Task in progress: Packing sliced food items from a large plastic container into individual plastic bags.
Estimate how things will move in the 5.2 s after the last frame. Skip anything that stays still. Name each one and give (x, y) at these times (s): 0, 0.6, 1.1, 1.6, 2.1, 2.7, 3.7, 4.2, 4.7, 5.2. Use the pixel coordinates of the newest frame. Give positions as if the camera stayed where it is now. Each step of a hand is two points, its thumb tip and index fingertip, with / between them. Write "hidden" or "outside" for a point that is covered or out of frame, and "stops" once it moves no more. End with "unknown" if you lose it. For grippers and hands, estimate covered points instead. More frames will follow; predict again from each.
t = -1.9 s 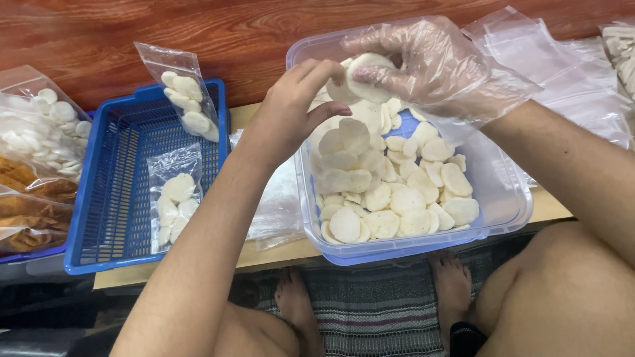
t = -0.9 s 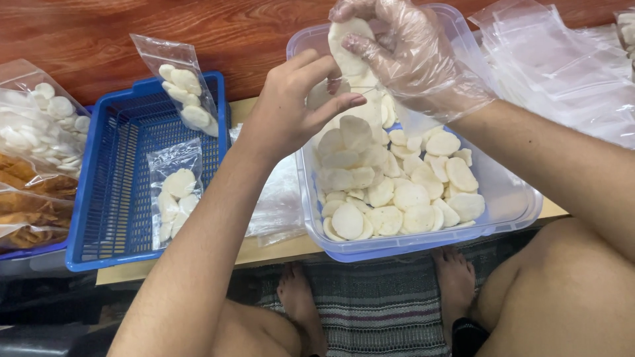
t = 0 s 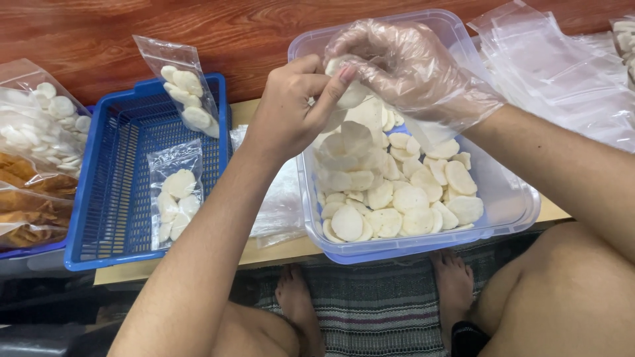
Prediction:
clear zip bag filled with white slices: (345, 141) (347, 139) (350, 135) (361, 115) (367, 134) (378, 156) (368, 151) (362, 147) (359, 150) (357, 153)
stack of white oval slices: (347, 81) (346, 129) (350, 124) hidden hidden hidden hidden hidden hidden hidden
left hand: (349, 76)/(327, 109) (351, 81)/(337, 96) (361, 87)/(324, 32) (351, 121)/(348, 104) (365, 145)/(378, 96) (381, 169)/(390, 135) (388, 148)/(384, 126) (373, 110)/(368, 106) (344, 103)/(345, 102) (336, 105)/(337, 107)
right hand: (355, 71)/(336, 56) (349, 106)/(348, 84) (363, 98)/(370, 87) (377, 101)/(390, 2) (384, 72)/(390, 75) (426, 142)/(409, 135) (408, 120)/(402, 112) (395, 111)/(393, 106) (381, 115)/(384, 82) (397, 117)/(400, 118)

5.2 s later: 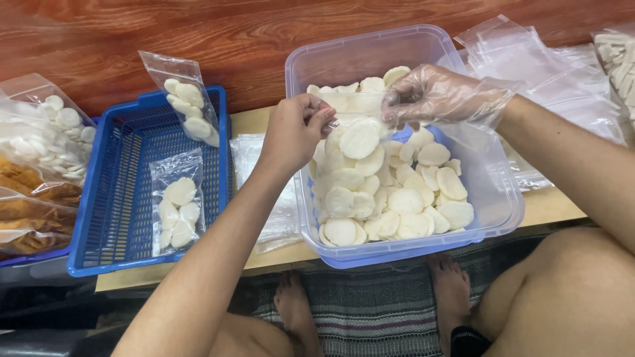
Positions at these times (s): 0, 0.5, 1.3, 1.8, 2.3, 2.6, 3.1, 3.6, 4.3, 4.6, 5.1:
clear zip bag filled with white slices: (351, 159) (352, 158) (352, 158) (353, 157) (350, 158) (349, 161) (344, 125) (289, 91) (183, 160) (169, 126) (185, 141)
small zip bag of white slices: (178, 202) (178, 202) (178, 202) (178, 202) (178, 202) (178, 202) (178, 202) (178, 202) (178, 199) (109, 129) (144, 144)
left hand: (331, 114)/(331, 115) (320, 117)/(326, 116) (329, 117)/(330, 116) (334, 121)/(333, 117) (338, 126)/(336, 118) (338, 124)/(336, 116) (350, 144)/(333, 105) (209, 80)/(236, 79) (178, 193)/(168, 177) (124, 143)/(111, 135) (141, 161)/(152, 154)
right hand: (387, 124)/(390, 125) (385, 122)/(391, 127) (378, 126)/(375, 123) (374, 126)/(371, 125) (366, 123)/(362, 119) (358, 123)/(354, 118) (362, 83)/(357, 69) (310, 74)/(312, 65) (184, 136)/(196, 128) (180, 105)/(187, 94) (200, 135)/(203, 118)

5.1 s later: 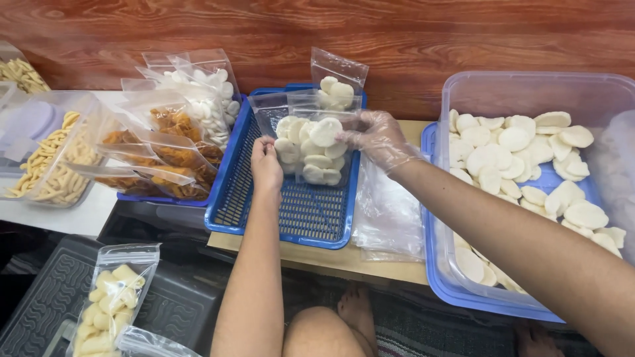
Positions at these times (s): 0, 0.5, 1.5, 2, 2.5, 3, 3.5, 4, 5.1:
clear zip bag filled with white slices: (321, 139) (322, 150) (324, 159) (327, 155) (324, 164) stops
small zip bag of white slices: (283, 132) (298, 118) (315, 121) stops
clear zip bag: hidden hidden hidden (383, 198) (400, 175) (519, 186) (552, 200) (627, 197) (514, 192)
left hand: (268, 145)/(278, 141) (288, 146)/(292, 136) (320, 134)/(283, 122) (347, 143)/(306, 113) (422, 174)/(395, 104) (548, 223)/(548, 110) (572, 245)/(587, 134) outside (541, 226)/(547, 165)
right hand: (334, 137)/(340, 122) (338, 141)/(347, 129) (383, 262)/(371, 200) (381, 220)/(384, 216) (405, 143)/(401, 158) (537, 159)/(524, 138) (567, 175)/(547, 160) (599, 190)/(588, 173) (533, 225)/(528, 212)

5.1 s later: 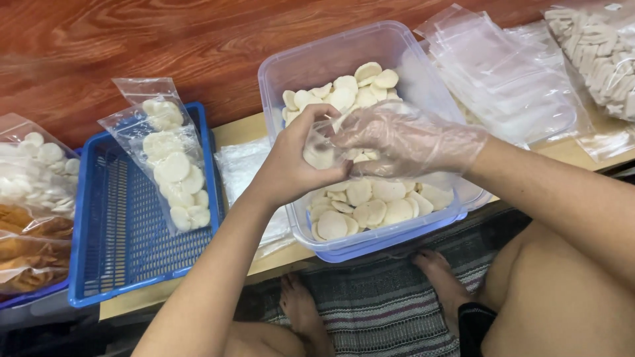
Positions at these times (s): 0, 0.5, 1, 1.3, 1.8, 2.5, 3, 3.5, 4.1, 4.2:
round white slices: hidden hidden hidden hidden hidden (363, 154) (348, 89) (331, 113) (322, 175) (323, 171)
left hand: (354, 168)/(339, 116) (338, 173)/(318, 122) (349, 180)/(324, 122) (344, 170)/(318, 108) (347, 176)/(318, 119) (346, 175)/(318, 121) (360, 153)/(309, 111) (366, 147)/(307, 99) (357, 139)/(317, 101) (344, 120)/(303, 94)
right hand: (350, 170)/(343, 160) (369, 106)/(357, 72) (373, 198)/(352, 159) (381, 204)/(360, 170) (383, 200)/(365, 179) (362, 149)/(364, 146) (353, 96)/(343, 65) (345, 114)/(329, 91) (350, 109)/(335, 80) (342, 130)/(325, 75)

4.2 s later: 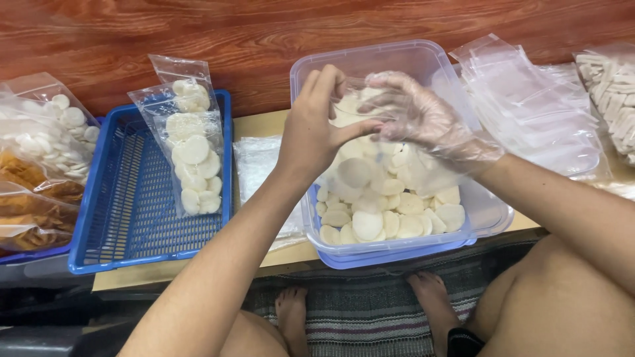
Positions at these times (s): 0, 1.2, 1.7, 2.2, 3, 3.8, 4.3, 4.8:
clear zip bag: (359, 144) (354, 126) (351, 135) (361, 145) (383, 135) (380, 119) (377, 95) (357, 74)
round white slices: (353, 173) (353, 177) (362, 172) (367, 176) (402, 177) (409, 159) (397, 149) (389, 132)
round white slices: hidden hidden hidden (412, 93) (375, 100) (359, 106) (373, 122) (366, 114)
left hand: (384, 125)/(347, 92) (366, 86)/(331, 93) (362, 101)/(335, 117) (380, 130)/(343, 125) (379, 103)/(347, 115) (368, 98)/(352, 81) (357, 89)/(309, 26) (332, 90)/(335, 87)
right hand: (382, 134)/(370, 78) (362, 180)/(340, 163) (410, 199)/(385, 173) (421, 105)/(421, 77) (397, 153)/(379, 105) (405, 92)/(374, 97) (418, 77)/(386, 101) (374, 148)/(368, 109)

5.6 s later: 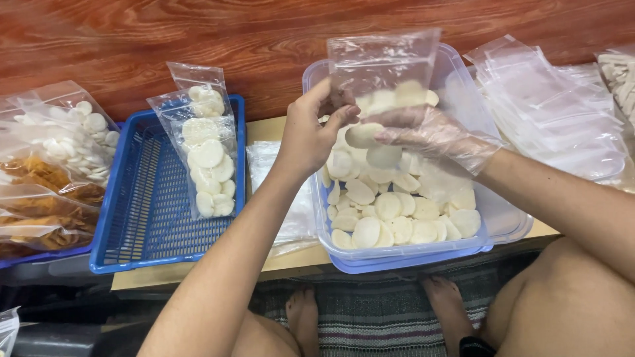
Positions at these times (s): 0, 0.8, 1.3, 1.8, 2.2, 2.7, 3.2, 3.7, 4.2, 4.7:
clear zip bag: (382, 99) (387, 106) (371, 120) (361, 140) (368, 144) (363, 143) (363, 145) (362, 146) (376, 158) (383, 163)
round white slices: (384, 156) hidden hidden (382, 182) (386, 185) (385, 183) (385, 181) (384, 180) (392, 197) (397, 202)
round white slices: (364, 135) (364, 148) (358, 169) (355, 184) (358, 188) (359, 188) (361, 188) (359, 188) (364, 194) (370, 198)
small bunch of white slices: hidden hidden hidden hidden hidden hidden hidden hidden (426, 161) (427, 96)
left hand: (355, 104)/(354, 103) (359, 130)/(354, 133) (359, 120)/(339, 57) (359, 130)/(342, 85) (360, 142)/(352, 87) (348, 149)/(354, 99) (343, 129)/(336, 129) (342, 131)/(337, 127) (350, 131)/(348, 130) (370, 135)/(365, 131)
right hand: (368, 136)/(366, 118) (376, 156)/(377, 141) (377, 167)/(374, 160) (378, 186)/(381, 175) (399, 190)/(383, 175) (402, 187)/(386, 177) (409, 173)/(391, 162) (433, 180)/(413, 157) (429, 177)/(423, 170) (437, 109)/(433, 84)

